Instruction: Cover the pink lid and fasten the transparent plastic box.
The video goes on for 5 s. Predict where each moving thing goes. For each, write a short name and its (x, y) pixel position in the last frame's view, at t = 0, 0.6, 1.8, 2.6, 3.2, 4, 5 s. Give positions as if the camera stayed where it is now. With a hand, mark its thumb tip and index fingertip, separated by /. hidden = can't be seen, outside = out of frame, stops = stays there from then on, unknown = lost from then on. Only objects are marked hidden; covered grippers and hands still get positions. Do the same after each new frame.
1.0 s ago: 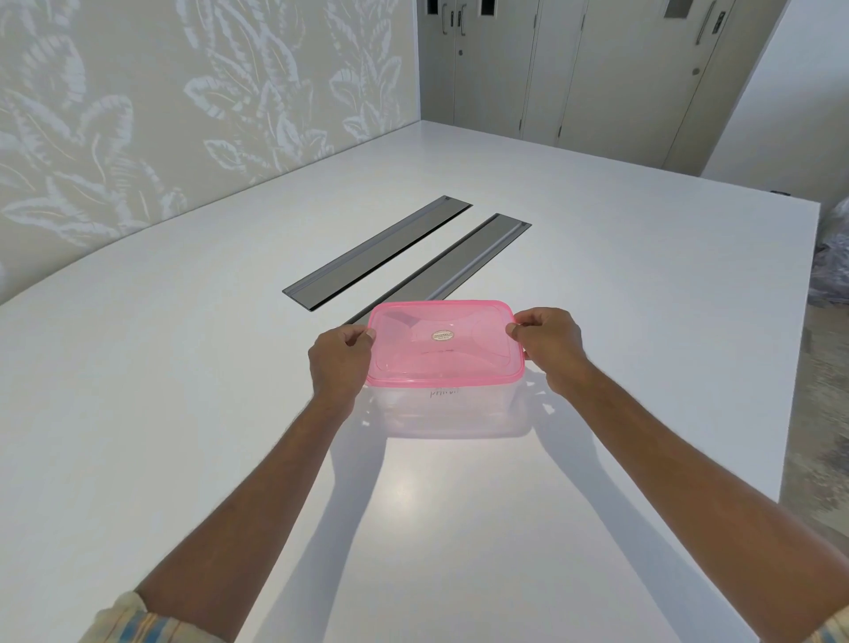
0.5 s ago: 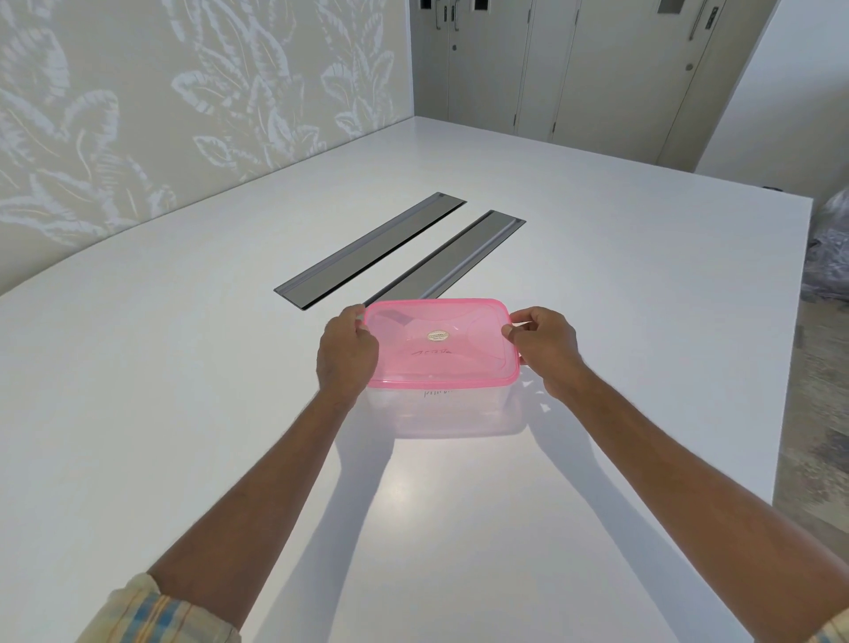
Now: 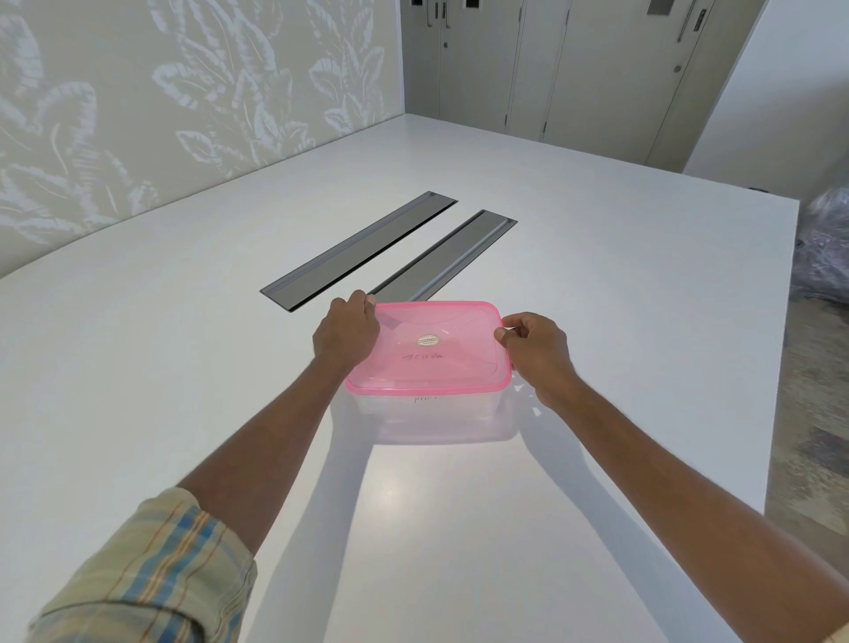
left hand: (365, 297)/(361, 308) (363, 300)/(365, 312) (364, 300)/(366, 315) (363, 302)/(364, 316) (359, 304)/(355, 318) (348, 293)/(347, 320) (350, 342)/(355, 389)
right hand: (503, 331)/(503, 325) (505, 332)/(504, 342) (467, 283)/(477, 307) (467, 286)/(475, 307) (464, 290)/(477, 314) (460, 282)/(483, 314) (505, 331)/(511, 351)

